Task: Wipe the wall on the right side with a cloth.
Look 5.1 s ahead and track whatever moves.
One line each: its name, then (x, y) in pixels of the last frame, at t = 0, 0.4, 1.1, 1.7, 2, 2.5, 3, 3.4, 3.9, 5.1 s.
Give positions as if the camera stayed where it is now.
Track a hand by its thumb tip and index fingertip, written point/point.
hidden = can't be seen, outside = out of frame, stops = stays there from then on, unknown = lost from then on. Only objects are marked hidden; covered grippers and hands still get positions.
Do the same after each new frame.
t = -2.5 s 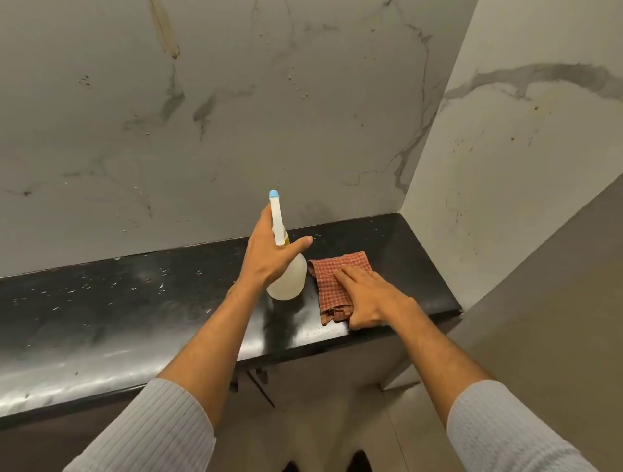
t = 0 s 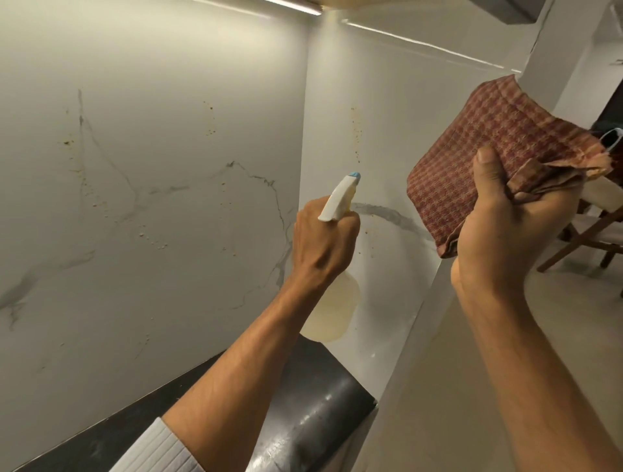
white spray bottle with blue nozzle: hidden hidden hidden hidden (313, 296) (285, 288) (266, 296) (263, 300) (282, 300) (292, 273)
red checkered cloth: hidden hidden hidden hidden (400, 143) (355, 163) (334, 206) (352, 136) (346, 146) (360, 67)

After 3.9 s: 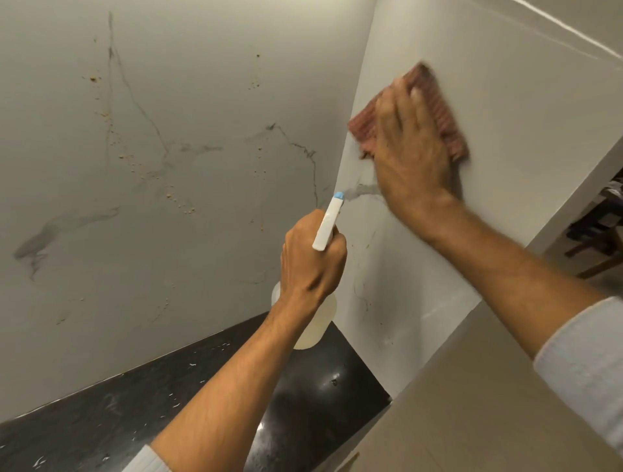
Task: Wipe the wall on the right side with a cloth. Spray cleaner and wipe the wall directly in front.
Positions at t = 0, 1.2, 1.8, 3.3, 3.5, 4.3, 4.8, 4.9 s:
white spray bottle with blue nozzle: (312, 287) (328, 261) (313, 287) (290, 335) (288, 337) (243, 301) (179, 205) (148, 196)
red checkered cloth: (407, 119) (444, 19) (404, 275) (386, 311) (401, 291) (332, 332) (315, 264) (318, 244)
left hand: (324, 234)/(325, 244) (340, 206)/(339, 217) (327, 238)/(323, 249) (303, 284)/(303, 290) (301, 282)/(303, 291) (251, 251)/(255, 257) (177, 135)/(174, 140) (153, 126)/(146, 133)
right hand: (380, 142)/(380, 90) (415, 50)/outside (389, 277)/(366, 246) (376, 324)/(358, 292) (375, 301)/(365, 275) (334, 309)/(327, 313) (325, 242)/(313, 244) (328, 221)/(315, 226)

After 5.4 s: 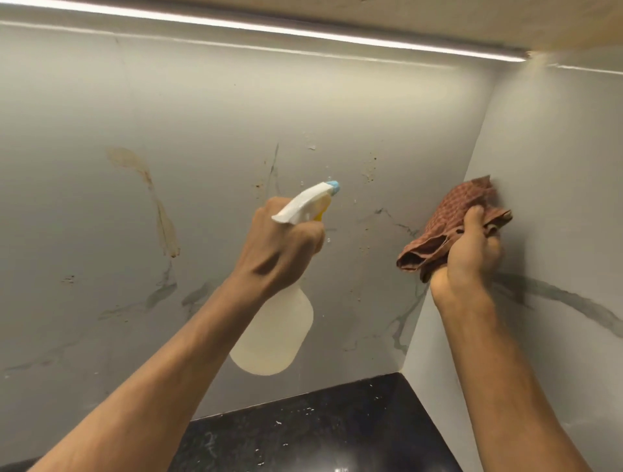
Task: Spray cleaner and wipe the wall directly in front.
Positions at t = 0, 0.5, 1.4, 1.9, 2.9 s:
white spray bottle with blue nozzle: (282, 292) (267, 350) (183, 331) (176, 330) (250, 309)
red checkered cloth: (453, 226) (461, 165) (350, 160) (424, 126) (384, 126)
left hand: (310, 241)/(309, 242) (287, 301)/(274, 306) (198, 292)/(203, 290) (192, 292)/(201, 294) (264, 267)/(269, 265)
right hand: (471, 206)/(460, 208) (474, 155)/(456, 164) (328, 180)/(347, 147) (398, 131)/(441, 120) (353, 142)/(366, 100)

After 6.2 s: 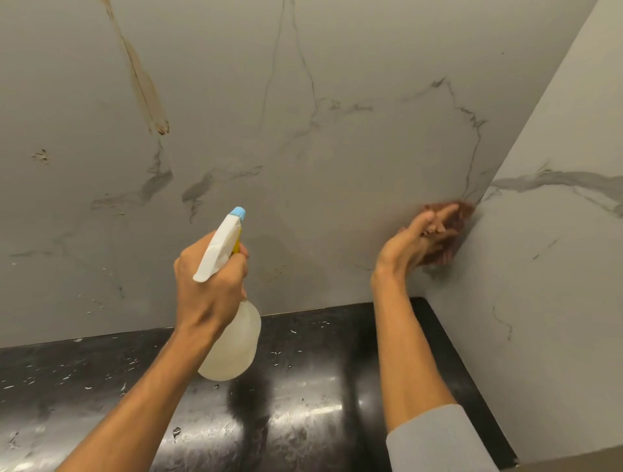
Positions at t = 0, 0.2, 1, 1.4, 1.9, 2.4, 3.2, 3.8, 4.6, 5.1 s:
white spray bottle with blue nozzle: (229, 304) (222, 295) (116, 254) (46, 218) outside outside outside outside outside outside
red checkered cloth: hidden (319, 145) outside (251, 10) outside outside outside (156, 234) outside (146, 212)
left hand: (235, 260)/(241, 267) (227, 252)/(234, 260) (109, 190)/(134, 183) (36, 148)/(67, 146) outside outside outside outside outside outside

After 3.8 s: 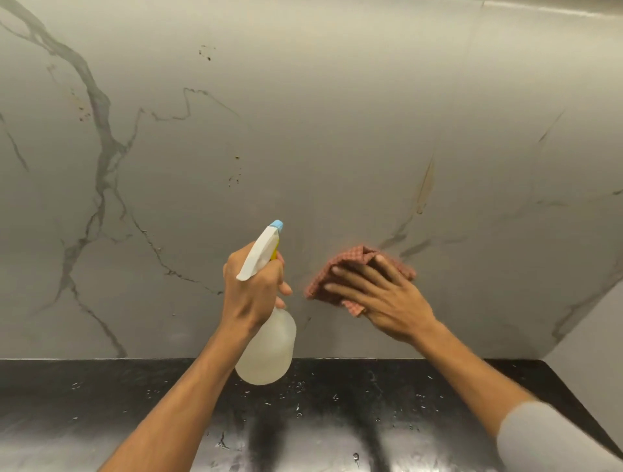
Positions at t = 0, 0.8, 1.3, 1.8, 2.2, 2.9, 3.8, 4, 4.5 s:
white spray bottle with blue nozzle: (266, 311) (293, 292) (287, 310) (243, 339) (205, 349) (192, 296) (211, 323) (236, 304) (254, 304)
red checkered cloth: (356, 278) (475, 127) (366, 261) (331, 78) (314, 327) (275, 169) (441, 147) (364, 152) (526, 47)
left hand: (277, 272)/(282, 271) (307, 247)/(313, 248) (300, 268)/(302, 269) (258, 293)/(262, 294) (222, 300)/(228, 303) (204, 249)/(211, 255) (229, 282)/(234, 284) (253, 268)/(260, 271) (276, 267)/(282, 268)
right hand: (362, 295)/(329, 278) (443, 153)/(456, 109) (369, 277)/(337, 260) (310, 108)/(297, 59) (330, 335)/(291, 321) (284, 193)/(242, 175) (419, 168)/(413, 128) (343, 175)/(339, 139) (474, 81)/(497, 37)

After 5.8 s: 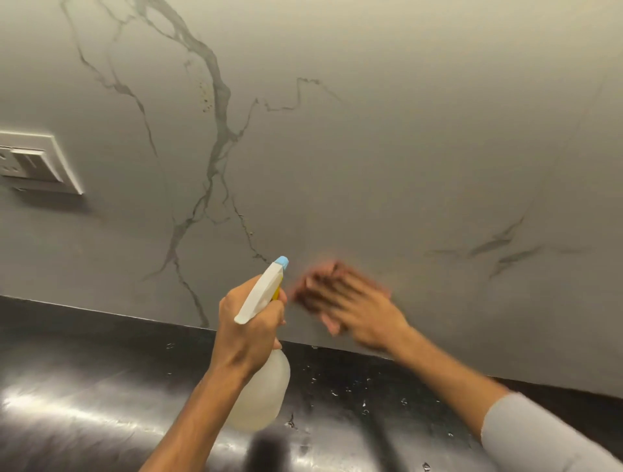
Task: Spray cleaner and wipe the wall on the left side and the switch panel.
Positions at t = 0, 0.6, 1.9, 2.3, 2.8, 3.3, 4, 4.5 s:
white spray bottle with blue nozzle: (260, 352) (209, 283) (199, 307) (196, 336) (186, 316) (171, 275) (149, 275) (148, 274)
red checkered cloth: (338, 294) (422, 89) (331, 16) (296, 16) (272, 279) (231, 175) (262, 252) (230, 211)
left hand: (274, 308)/(284, 308) (218, 235)/(222, 241) (223, 262)/(225, 268) (216, 292)/(215, 299) (197, 281)/(207, 277) (182, 241)/(191, 231) (162, 243)/(175, 236) (160, 244)/(172, 237)
right hand: (343, 310)/(313, 289) (433, 129)/(406, 83) (338, 51)/outside (280, 39)/outside (290, 292)/(251, 272) (239, 198)/(213, 161) (277, 268)/(240, 242) (233, 234)/(203, 197)

